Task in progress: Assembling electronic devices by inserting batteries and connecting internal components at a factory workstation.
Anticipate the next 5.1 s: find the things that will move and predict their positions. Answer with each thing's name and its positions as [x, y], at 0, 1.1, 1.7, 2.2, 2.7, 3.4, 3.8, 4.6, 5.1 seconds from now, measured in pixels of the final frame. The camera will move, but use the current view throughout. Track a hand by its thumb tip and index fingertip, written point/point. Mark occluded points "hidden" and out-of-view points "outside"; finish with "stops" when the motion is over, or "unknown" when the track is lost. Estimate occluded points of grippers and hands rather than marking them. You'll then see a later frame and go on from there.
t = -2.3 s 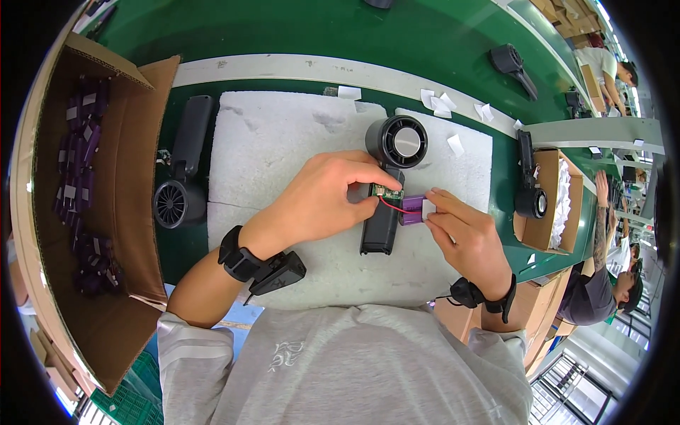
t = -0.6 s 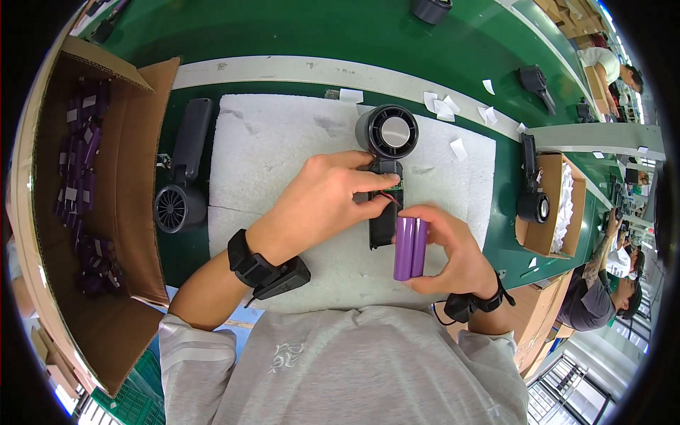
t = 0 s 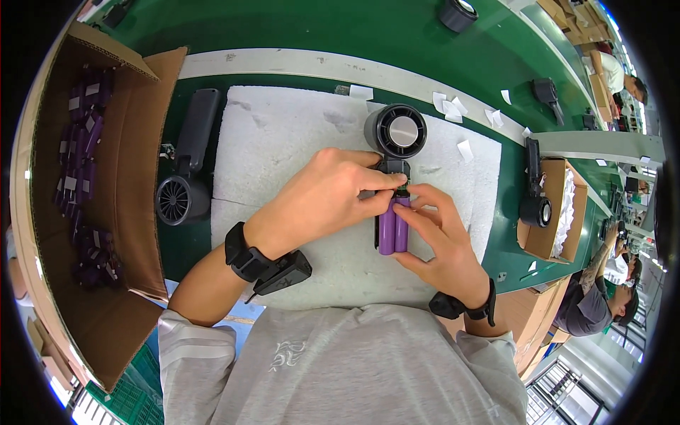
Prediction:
black handheld fan: [394, 170] [394, 169] [395, 168] [394, 162] [386, 152] outside stops
purple battery pack: [393, 225] [395, 221] [393, 217] [391, 213] [386, 205] outside stops
black handheld fan: [548, 97] [548, 97] [548, 97] [548, 97] [548, 97] [548, 97] [588, 120] [436, 205] [375, 225]
left hand: [381, 196]/[398, 177] [386, 212]/[400, 176] [387, 212]/[399, 178] [383, 211]/[398, 177] [380, 199]/[396, 164] [349, 151]/[355, 137] [354, 141]/[359, 134] [418, 188]/[419, 151] [420, 178]/[424, 127]
right hand: [394, 254]/[395, 215] [399, 247]/[411, 215] [396, 245]/[404, 208] [389, 236]/[389, 185] [387, 216]/[392, 168] [603, 158]/[603, 153] [569, 132]/[569, 117] [459, 154]/[443, 145] [370, 44]/[366, 31]

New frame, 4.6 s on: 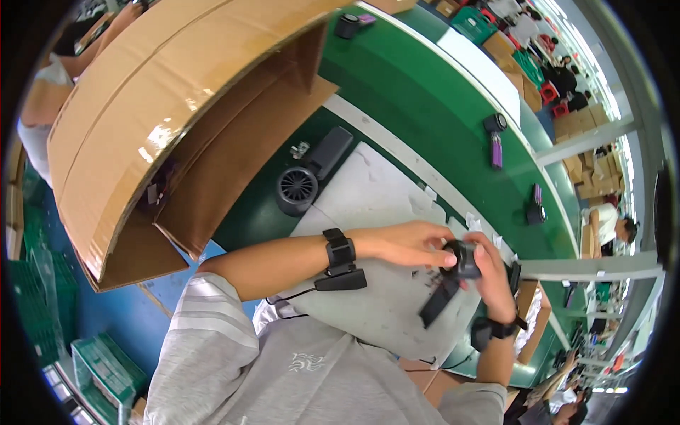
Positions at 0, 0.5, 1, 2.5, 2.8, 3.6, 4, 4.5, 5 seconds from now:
black handheld fan: [452, 278] [441, 266] [430, 301] [437, 270] [433, 265] [416, 268] stops
purple battery pack: hidden hidden hidden [465, 215] [474, 264] [428, 287] [425, 288] [423, 290] [437, 292]
left hand: [443, 265]/[449, 244] [443, 262]/[457, 230] [454, 259]/[465, 234] [423, 272]/[432, 270] [415, 277]/[424, 270] [408, 277]/[419, 267] [405, 276]/[422, 269] [397, 266]/[411, 268] [412, 276]/[412, 272]
right hand: [478, 249]/[465, 244] [465, 172]/[462, 162] [178, 202]/[172, 191] [489, 220]/[463, 193] [468, 273]/[462, 253] [416, 281]/[433, 276] [413, 282]/[429, 274] [413, 286]/[426, 274] [417, 284]/[432, 275]

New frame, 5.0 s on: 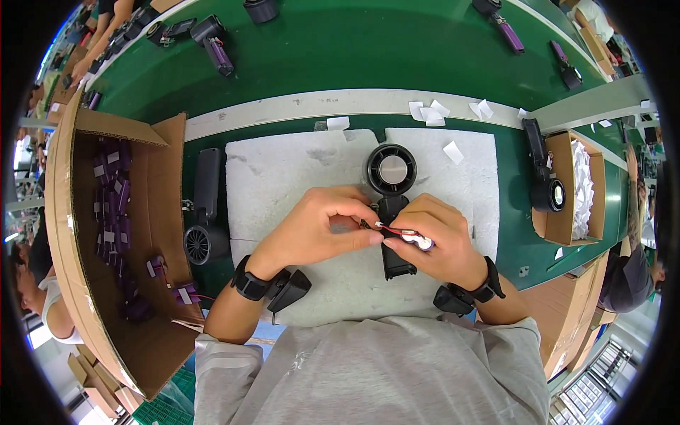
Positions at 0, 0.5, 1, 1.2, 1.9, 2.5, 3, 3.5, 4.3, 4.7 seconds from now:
purple battery pack: [418, 240] [419, 235] [422, 234] [417, 237] [420, 232] [423, 232] [419, 236] [417, 232] [414, 226] [413, 226]
left hand: [373, 238]/[372, 232] [375, 228]/[372, 226] [366, 235]/[374, 211] [362, 235]/[374, 206] [366, 232]/[374, 207] [367, 232]/[376, 208] [365, 231]/[379, 204] [367, 224]/[386, 197] [363, 219]/[379, 201] [366, 220]/[379, 202]
right hand: [388, 240]/[395, 226] [388, 233]/[388, 223] [391, 230]/[387, 223] [389, 235]/[385, 228] [390, 226]/[388, 220] [392, 226]/[390, 221] [391, 230]/[389, 224] [393, 226]/[389, 211] [387, 219]/[391, 198] [388, 216]/[389, 197]

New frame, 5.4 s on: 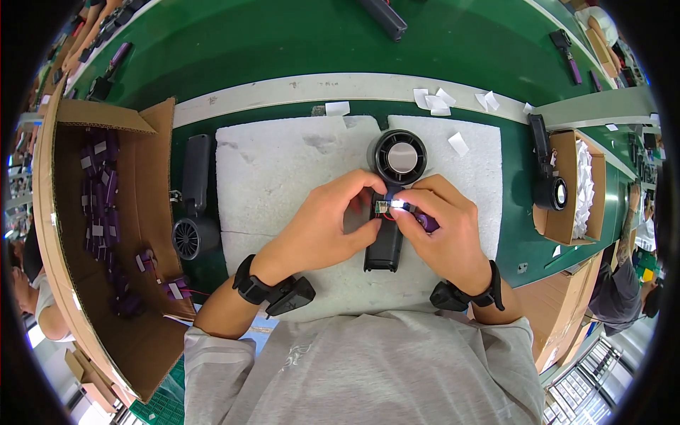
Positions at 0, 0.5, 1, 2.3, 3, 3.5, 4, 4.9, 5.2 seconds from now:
black handheld fan: [391, 195] [392, 195] [391, 194] [369, 172] [372, 172] stops
purple battery pack: [425, 221] [421, 225] [423, 229] [413, 202] [410, 205] [410, 204] [418, 203] [416, 244] [407, 240]
white adhesive backing paper: hidden hidden hidden [418, 200] [413, 209] [408, 208] [441, 171] [502, 94] [502, 94]
left hand: [375, 223]/[380, 194] [375, 222]/[380, 197] [374, 220]/[379, 196] [352, 199]/[377, 177] [351, 198]/[379, 179] [358, 197]/[382, 177] [360, 198]/[382, 177] [371, 204]/[382, 178] [372, 202]/[380, 177]
right hand: [401, 211]/[402, 198] [395, 209]/[398, 199] [395, 208]/[398, 200] [431, 210]/[433, 200] [428, 214]/[432, 211] [430, 214]/[432, 210] [481, 159]/[488, 137] [429, 286]/[398, 215] [415, 276]/[396, 205]

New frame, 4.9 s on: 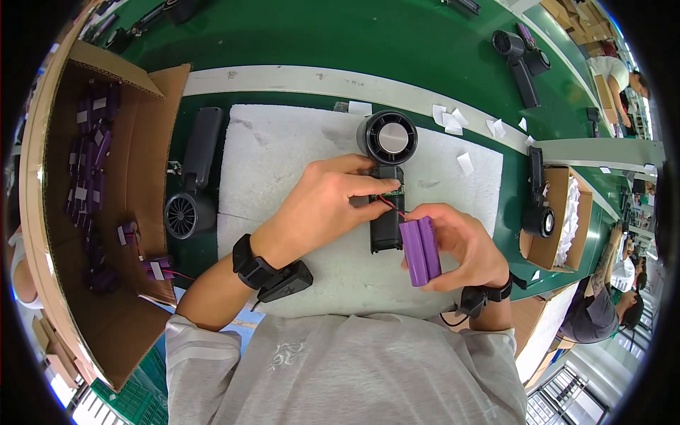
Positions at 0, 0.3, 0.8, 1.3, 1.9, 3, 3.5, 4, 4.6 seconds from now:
black handheld fan: [387, 175] [387, 176] [384, 179] [379, 180] [374, 179] [373, 175] [389, 189] [375, 160] outside
purple battery pack: [420, 251] [411, 246] [386, 234] [389, 227] [384, 226] [382, 218] [387, 232] [379, 207] [405, 7]
black handheld fan: [463, 5] [463, 5] [463, 5] [463, 5] [463, 5] [463, 5] [463, 5] [463, 5] [511, 25]
left hand: [377, 206]/[392, 183] [378, 205]/[391, 182] [373, 204]/[392, 182] [379, 201]/[396, 182] [381, 205]/[393, 178] [382, 214]/[395, 176] [376, 204]/[391, 168] [377, 187]/[390, 143] [366, 167]/[373, 149]
right hand: [424, 293]/[404, 221] [410, 282]/[404, 211] [386, 258]/[390, 208] [396, 249]/[403, 229] [395, 248]/[413, 237] [391, 245]/[396, 210] [386, 244]/[387, 197] [389, 217]/[392, 166] [513, 31]/[505, 9]

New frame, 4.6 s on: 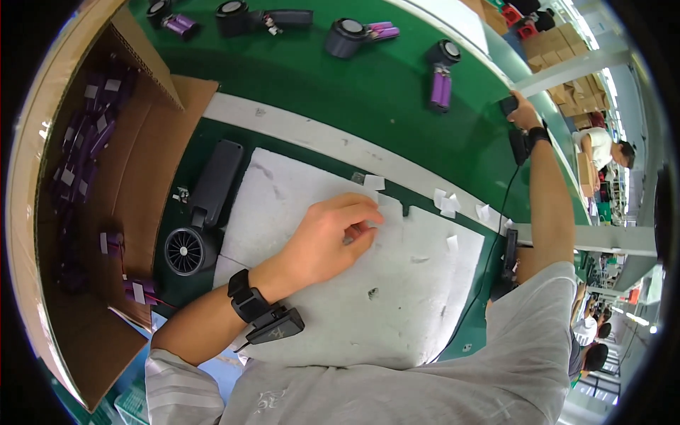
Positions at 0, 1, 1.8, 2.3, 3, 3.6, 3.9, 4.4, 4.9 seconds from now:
black handheld fan: [511, 107] [397, 248] [383, 275] [397, 285] [412, 276] [422, 284] [435, 287] stops
purple battery pack: [139, 291] [139, 291] [205, 358] [366, 313] [411, 293] [411, 290] [415, 285] [414, 295] [418, 294]
left hand: [367, 235]/[377, 220] [393, 271]/[400, 257] [382, 265]/[394, 257] [367, 279]/[383, 270] [365, 279]/[380, 266] [361, 285]/[380, 284] [367, 290]/[378, 281] [376, 280]/[372, 278] [382, 271]/[373, 276]
right hand: [510, 111]/[508, 90] [214, 309]/[198, 298] [453, 372]/[349, 326] [408, 265]/[410, 269] [385, 284]/[388, 278] stops

